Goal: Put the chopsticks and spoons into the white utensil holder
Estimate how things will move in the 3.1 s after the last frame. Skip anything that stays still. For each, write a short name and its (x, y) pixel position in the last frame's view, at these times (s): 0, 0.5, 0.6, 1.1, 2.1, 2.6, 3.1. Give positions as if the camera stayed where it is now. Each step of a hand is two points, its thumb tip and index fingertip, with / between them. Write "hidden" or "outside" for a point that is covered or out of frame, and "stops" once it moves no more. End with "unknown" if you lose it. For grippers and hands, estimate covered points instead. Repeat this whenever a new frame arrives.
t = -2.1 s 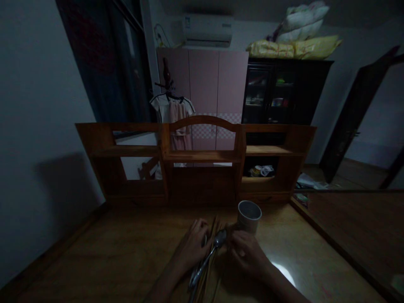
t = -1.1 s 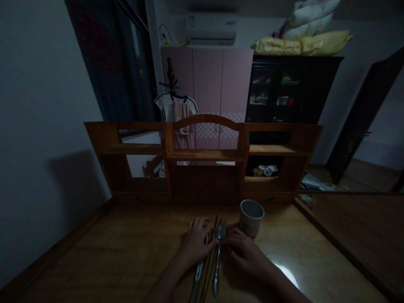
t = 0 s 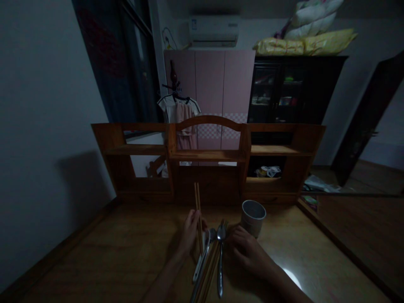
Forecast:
pair of wooden chopsticks: (199, 218) (205, 218) (210, 235) (238, 262) (252, 249) (242, 258) (244, 259)
left hand: (200, 213)/(204, 218) (204, 230)/(209, 223) (212, 251)/(216, 243) (241, 275)/(241, 260) (252, 301)/(249, 281) (242, 272)/(246, 265) (244, 271)/(248, 264)
right hand: (233, 247)/(229, 250) (233, 238)/(227, 236) (229, 242)/(224, 229) (239, 252)/(236, 253) (252, 229)/(257, 234) (240, 254)/(239, 253) (242, 253)/(241, 254)

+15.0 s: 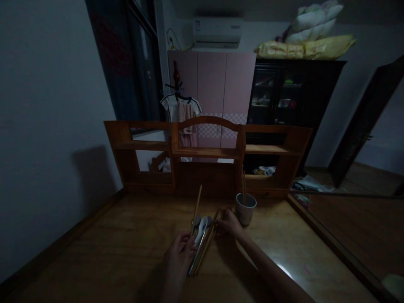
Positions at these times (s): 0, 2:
wooden chopstick: (194, 221) (177, 212)
left hand: (194, 235)/(193, 237) (184, 234)/(183, 233)

